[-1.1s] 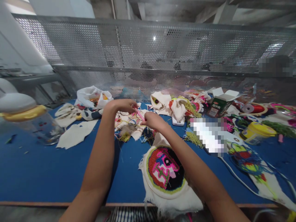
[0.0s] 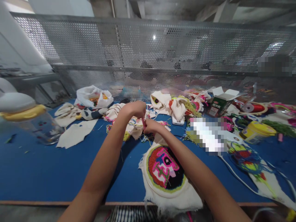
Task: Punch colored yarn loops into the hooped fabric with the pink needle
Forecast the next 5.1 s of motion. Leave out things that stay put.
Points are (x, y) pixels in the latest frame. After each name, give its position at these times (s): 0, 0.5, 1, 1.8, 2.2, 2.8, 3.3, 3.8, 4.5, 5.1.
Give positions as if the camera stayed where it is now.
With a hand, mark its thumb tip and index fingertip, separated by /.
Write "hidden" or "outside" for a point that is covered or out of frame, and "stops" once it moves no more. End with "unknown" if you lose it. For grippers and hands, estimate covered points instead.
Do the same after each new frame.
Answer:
left hand: (141, 116)/(142, 117) (142, 115)/(143, 115) (140, 118)/(140, 119) (141, 117)/(142, 118) (141, 117)/(143, 118) (140, 118)/(140, 120) (142, 119)/(142, 122) (144, 122)/(141, 124) (140, 121)/(140, 123) (141, 123)/(142, 124)

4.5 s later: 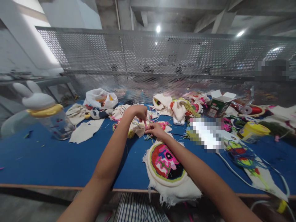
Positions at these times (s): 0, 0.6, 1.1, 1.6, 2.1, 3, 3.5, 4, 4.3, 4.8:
left hand: (144, 120)/(143, 121) (145, 122)/(145, 123) (145, 123)/(146, 122) (144, 122)/(145, 122) (144, 121)/(145, 122) (140, 117)/(143, 117) (144, 118)/(140, 122) (141, 116)/(142, 115) stops
right hand: (145, 128)/(144, 129) (145, 128)/(145, 129) (145, 128)/(145, 130) (145, 129)/(145, 130) (145, 128)/(145, 129) (145, 126)/(144, 127) (147, 122)/(148, 123) (145, 123)/(145, 124) (145, 123)/(145, 124) (143, 125)/(142, 127)

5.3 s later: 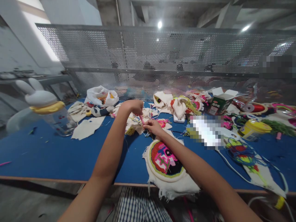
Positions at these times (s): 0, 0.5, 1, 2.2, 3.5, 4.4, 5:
pink punch needle: (142, 120) (142, 119) (144, 118) (148, 116) (151, 114) hidden hidden
left hand: (140, 115)/(139, 115) (142, 114)/(140, 116) (142, 113)/(145, 110) (147, 112)/(147, 111) (151, 110)/(148, 110) (126, 113)/(124, 113) (109, 114)/(107, 116)
right hand: (142, 124)/(142, 126) (143, 123)/(144, 125) (143, 123)/(143, 123) (145, 121)/(145, 122) (150, 119)/(151, 118) (166, 123)/(167, 122) (167, 126)/(168, 124)

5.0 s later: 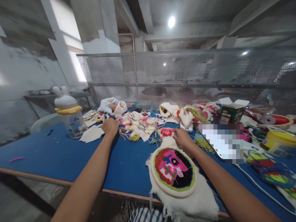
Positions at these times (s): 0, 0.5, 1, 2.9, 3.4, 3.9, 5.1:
pink punch needle: hidden (144, 143) (137, 153) stops
yellow-green yarn: (134, 138) (135, 138) (137, 139) (134, 139) (135, 138) (134, 138) (157, 129)
left hand: (116, 120)/(115, 122) (137, 140)/(134, 140) (144, 130)/(145, 128) (136, 118)/(133, 123) (118, 110)/(118, 116) (122, 114)/(124, 113) (152, 126)/(151, 122)
right hand: (173, 135)/(175, 133) (173, 134)/(171, 128) (178, 128)/(177, 128) (189, 113)/(186, 115) (217, 110)/(219, 109) (223, 111)/(223, 112) (161, 130)/(162, 131)

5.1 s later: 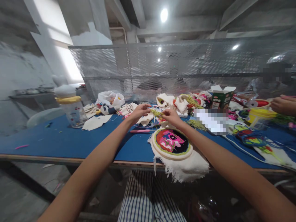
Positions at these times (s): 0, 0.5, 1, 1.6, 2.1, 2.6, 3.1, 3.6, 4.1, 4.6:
yellow-green yarn: (156, 113) (169, 109) (178, 116) (161, 120) (174, 119) (185, 115) (122, 128) (129, 124) (124, 123) (144, 119)
left hand: (151, 110)/(151, 107) (129, 98)/(126, 96) (115, 93)/(117, 91) (152, 101)/(154, 102) unknown
right hand: (159, 114)/(160, 115) (172, 109)/(174, 111) (176, 105)/(178, 102) (157, 117)/(157, 120) (171, 109)/(173, 108) (179, 104)/(180, 105) (166, 108)/(165, 107) (167, 111)/(168, 112) (165, 112)/(165, 112) (170, 106)/(166, 107)

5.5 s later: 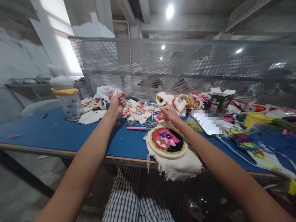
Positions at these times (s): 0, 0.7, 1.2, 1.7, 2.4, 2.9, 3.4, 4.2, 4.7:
yellow-green yarn: (125, 118) (117, 123) (139, 115) (119, 119) (119, 124) (131, 115) (137, 118) (133, 112) (120, 119)
left hand: (124, 93)/(124, 96) (160, 115)/(158, 116) unknown
right hand: (160, 106)/(159, 112) (155, 112)/(157, 115) (161, 109)/(160, 113) (163, 109)/(163, 111) (159, 110)/(160, 114) (164, 110)/(164, 111) (161, 109)/(160, 111) (166, 108)/(165, 108) (169, 107)/(168, 107)

